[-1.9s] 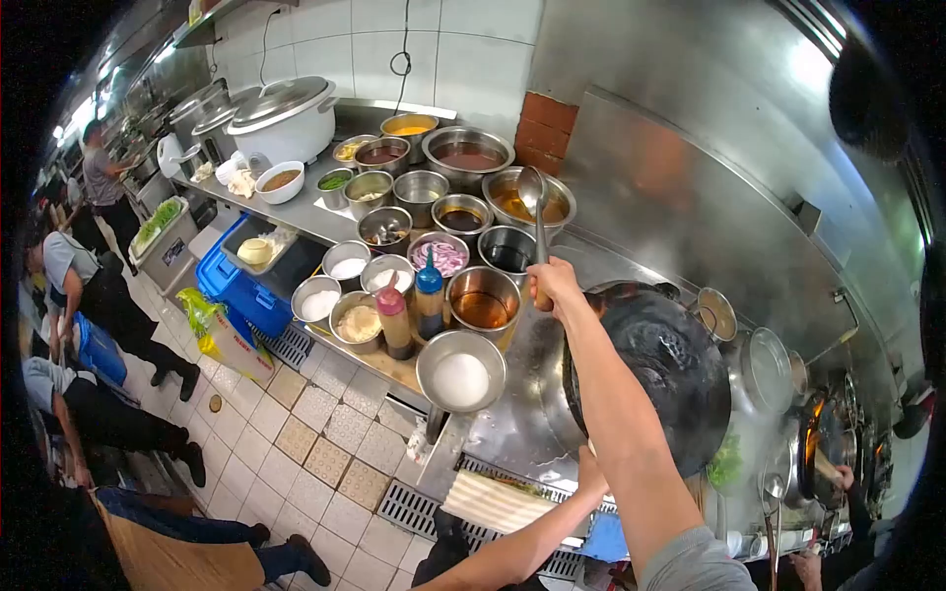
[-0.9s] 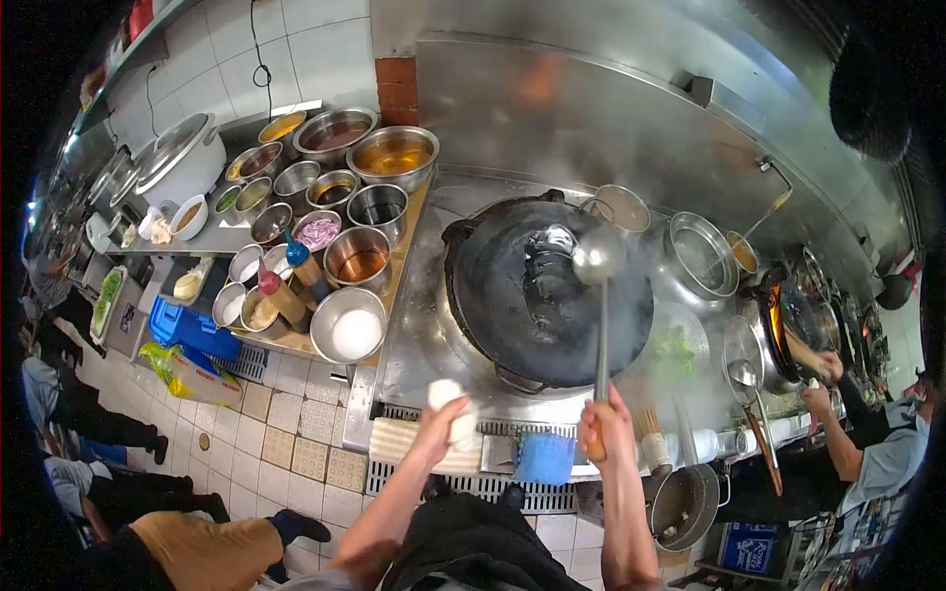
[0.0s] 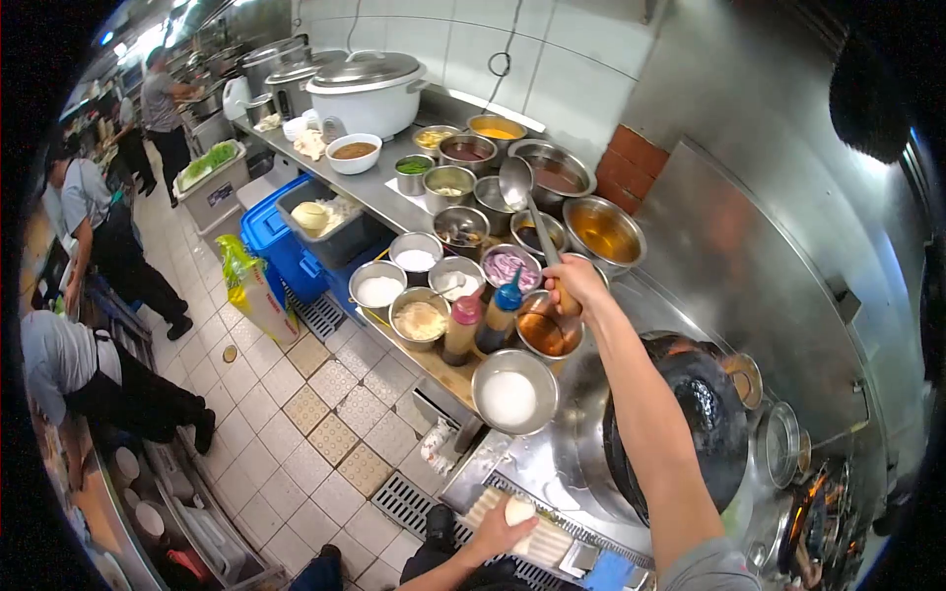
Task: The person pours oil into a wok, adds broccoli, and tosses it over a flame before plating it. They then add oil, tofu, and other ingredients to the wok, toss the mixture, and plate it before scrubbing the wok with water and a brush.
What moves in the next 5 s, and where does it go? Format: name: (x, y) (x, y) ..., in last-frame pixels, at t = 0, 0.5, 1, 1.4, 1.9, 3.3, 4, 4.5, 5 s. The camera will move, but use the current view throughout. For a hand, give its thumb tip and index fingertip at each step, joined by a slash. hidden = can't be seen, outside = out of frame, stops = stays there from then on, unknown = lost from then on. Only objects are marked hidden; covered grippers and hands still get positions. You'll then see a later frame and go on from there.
long steel ladle with wooden grip: (540, 229) (515, 218) (589, 275) (701, 500) (651, 480) (551, 489) (667, 503) (705, 536) (710, 530)
bunched white cloth: (520, 520) (521, 519) (520, 518) (525, 522) (501, 489) (498, 453) (475, 494) outside outside
left hand: (536, 519)/(521, 503) (536, 520)/(519, 501) (535, 522)/(518, 502) (542, 525)/(525, 502) (506, 476)/(505, 469) (502, 437)/(503, 433) (483, 485)/(479, 465) (529, 587)/(523, 568) outside
right hand: (546, 272)/(547, 271) (517, 227)/(526, 233) (633, 343)/(601, 321) (705, 574)/(698, 553) outside/(653, 573) outside/(581, 550) outside/(668, 582) outside/(703, 571) outside/(699, 568)

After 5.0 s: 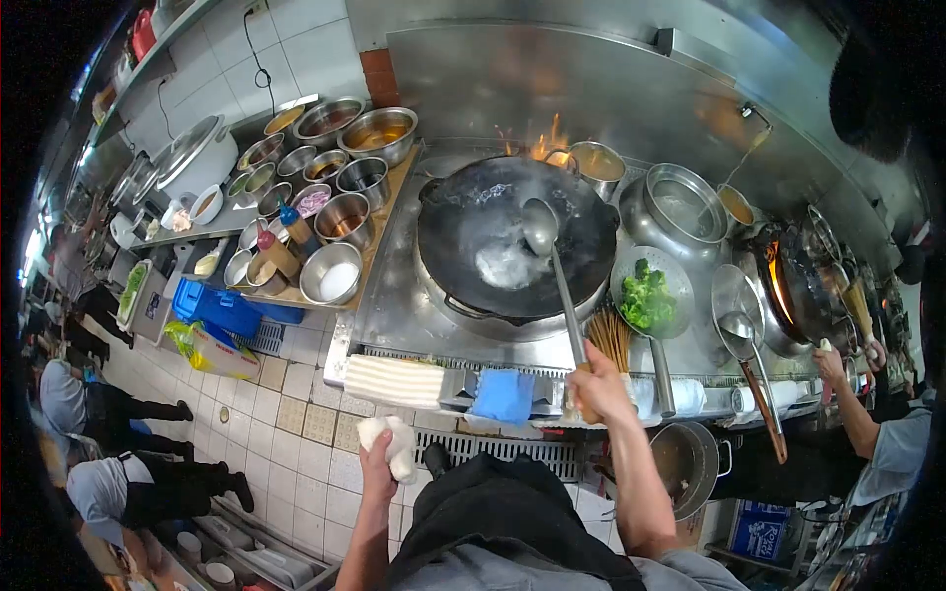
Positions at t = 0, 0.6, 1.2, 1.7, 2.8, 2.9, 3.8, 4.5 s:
long steel ladle with wooden grip: (565, 295) (533, 320) (542, 331) (542, 331) (531, 306) (552, 314) (556, 298) (558, 327)
large black wok: (516, 239) (516, 239) (516, 239) (516, 239) (516, 239) (516, 239) (502, 270) (516, 254)
bunched white cloth: (389, 443) (392, 438) (388, 449) (409, 438) (448, 311) (451, 310) (448, 369) (484, 337)
perforated steel strainer with handle: (652, 295) (652, 295) (656, 295) (628, 222) (664, 284) stops
broccoli florets: (646, 295) (646, 295) (650, 299) (612, 238) (521, 262) (521, 262) (505, 255) (517, 247)
left hand: (387, 433)/(388, 421) (391, 430)/(397, 421) (380, 441)/(388, 433) (406, 428)/(409, 420) (440, 283)/(459, 302) (446, 281)/(462, 300) (452, 357)/(458, 353) (484, 327)/(489, 328)
right hand: (571, 377)/(574, 343) (558, 411)/(568, 377) (651, 359)/(651, 365) (639, 350)/(644, 329) (535, 406)/(552, 373) (531, 407)/(547, 383) (549, 424)/(572, 389) (581, 426)/(587, 383)

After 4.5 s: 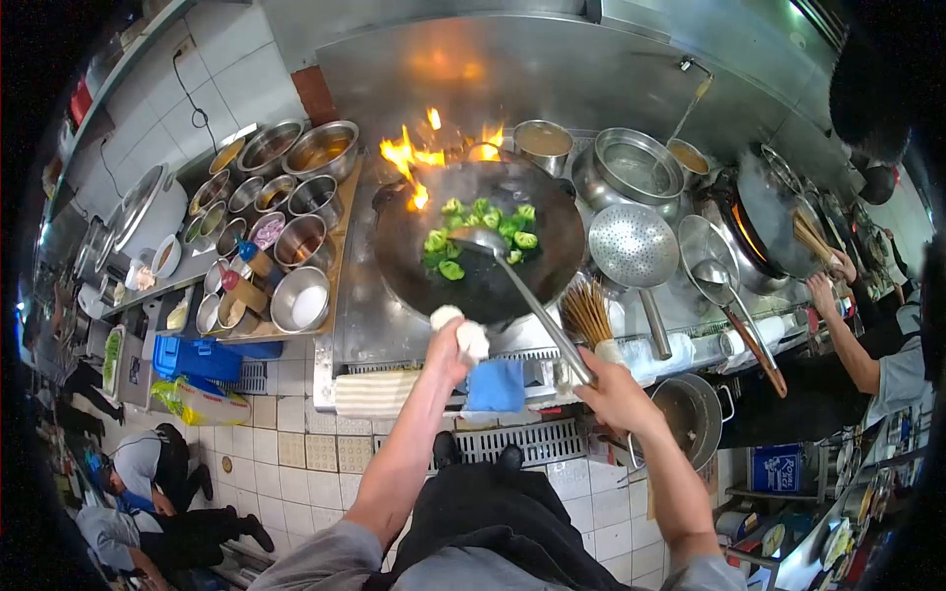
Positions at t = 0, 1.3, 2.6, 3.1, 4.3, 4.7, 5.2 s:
long steel ladle with wooden grip: (535, 307) (510, 319) (462, 328) (508, 322) outside hidden hidden
large black wok: (479, 244) (474, 244) (464, 249) (462, 255) (503, 566) outside hidden
bunched white cloth: (463, 332) (437, 334) (417, 325) (391, 330) (341, 559) outside hidden
broccoli florets: (479, 236) (471, 243) (456, 239) (465, 227) outside hidden hidden
left hand: (461, 322)/(466, 322) (442, 317)/(444, 321) (423, 308)/(426, 313) (396, 321)/(403, 320) (358, 564)/(356, 569) outside unknown
right hand: (578, 400)/(575, 357) (551, 425)/(551, 381) (480, 440)/(496, 412) (467, 415)/(499, 387) outside unknown

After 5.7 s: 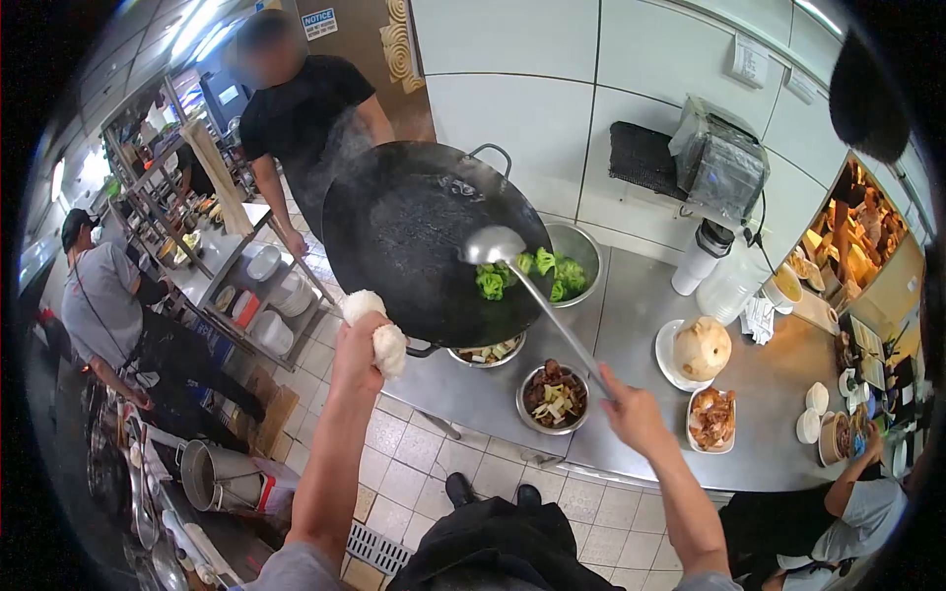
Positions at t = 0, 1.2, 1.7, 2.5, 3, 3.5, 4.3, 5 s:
long steel ladle with wooden grip: (550, 313) (340, 452) hidden hidden hidden hidden hidden hidden
large black wok: (436, 245) (253, 546) outside outside stops
bunched white cloth: (378, 331) outside outside outside outside outside outside outside
left hand: (385, 319)/(385, 312) outside outside outside outside outside outside outside
right hand: (603, 403)/(603, 362) (447, 526)/(430, 498) outside unknown

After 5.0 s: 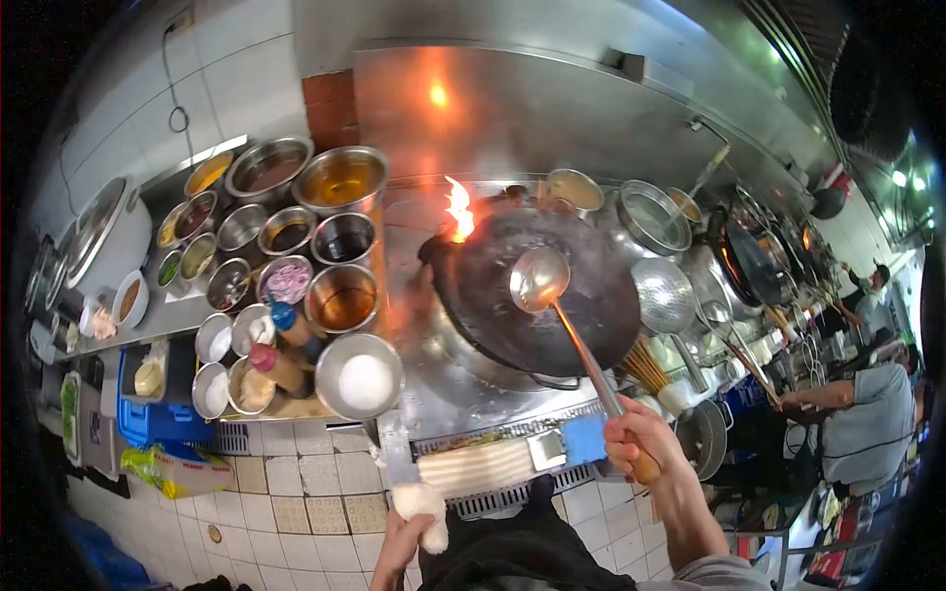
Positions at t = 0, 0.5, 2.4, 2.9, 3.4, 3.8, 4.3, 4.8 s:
long steel ladle with wooden grip: (576, 343) (729, 260) (630, 365) (640, 373) (648, 381) (650, 353) (677, 327) (667, 326)
bunched white cloth: (423, 511) (497, 459) (496, 474) stops
small steel bowl: hidden hidden hidden hidden outside (510, 500) (573, 297) (583, 283)
fried tofu pieces: hidden hidden hidden hidden outside (482, 487) (537, 303) (532, 289)
left hand: (426, 514)/(423, 496) (510, 477)/(492, 451) unknown
right hand: (615, 419)/(604, 403) (722, 288)/(724, 291) unknown

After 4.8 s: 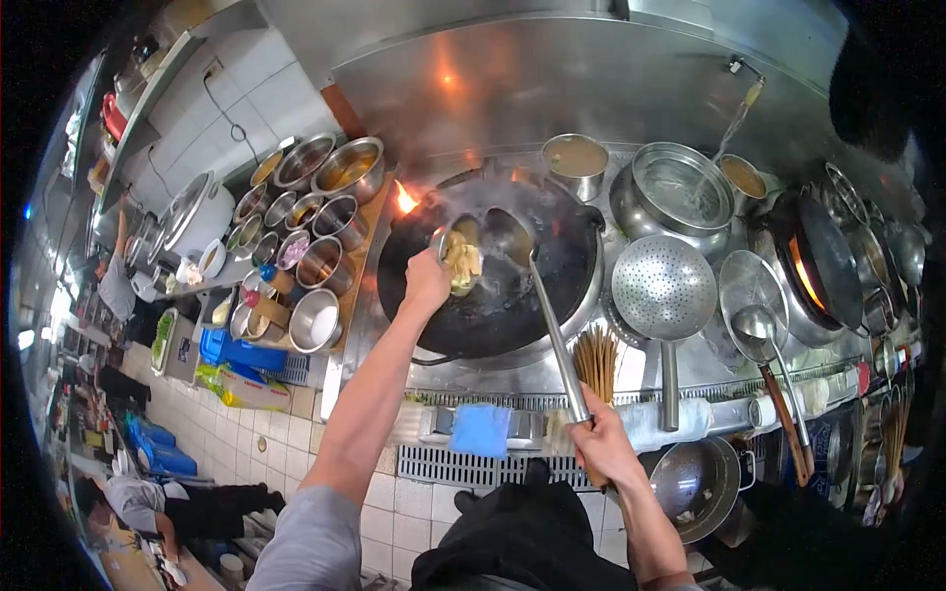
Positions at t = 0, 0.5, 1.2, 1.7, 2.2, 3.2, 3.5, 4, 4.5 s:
long steel ladle with wooden grip: (548, 318) (536, 330) (507, 340) (489, 377) (499, 355) (687, 237) (547, 255) (322, 362) (308, 372)
small steel bowl: (460, 256) (442, 241) (264, 517) hidden hidden hidden hidden hidden hidden
fried tofu pieces: (463, 262) (488, 277) stops
left hand: (444, 265)/(441, 263) (433, 263)/(422, 274) (283, 548)/(283, 546) outside (353, 581)/(355, 575) (555, 485)/(553, 461) (542, 497)/(537, 468) (303, 382)/(309, 374) (287, 352)/(302, 348)
right hand: (569, 424)/(575, 380) (560, 437)/(567, 394) (542, 436)/(548, 397) (517, 471)/(515, 436) (528, 457)/(534, 416) (669, 311)/(677, 287) (548, 389)/(563, 342) (349, 430)/(353, 395) (328, 442)/(337, 409)

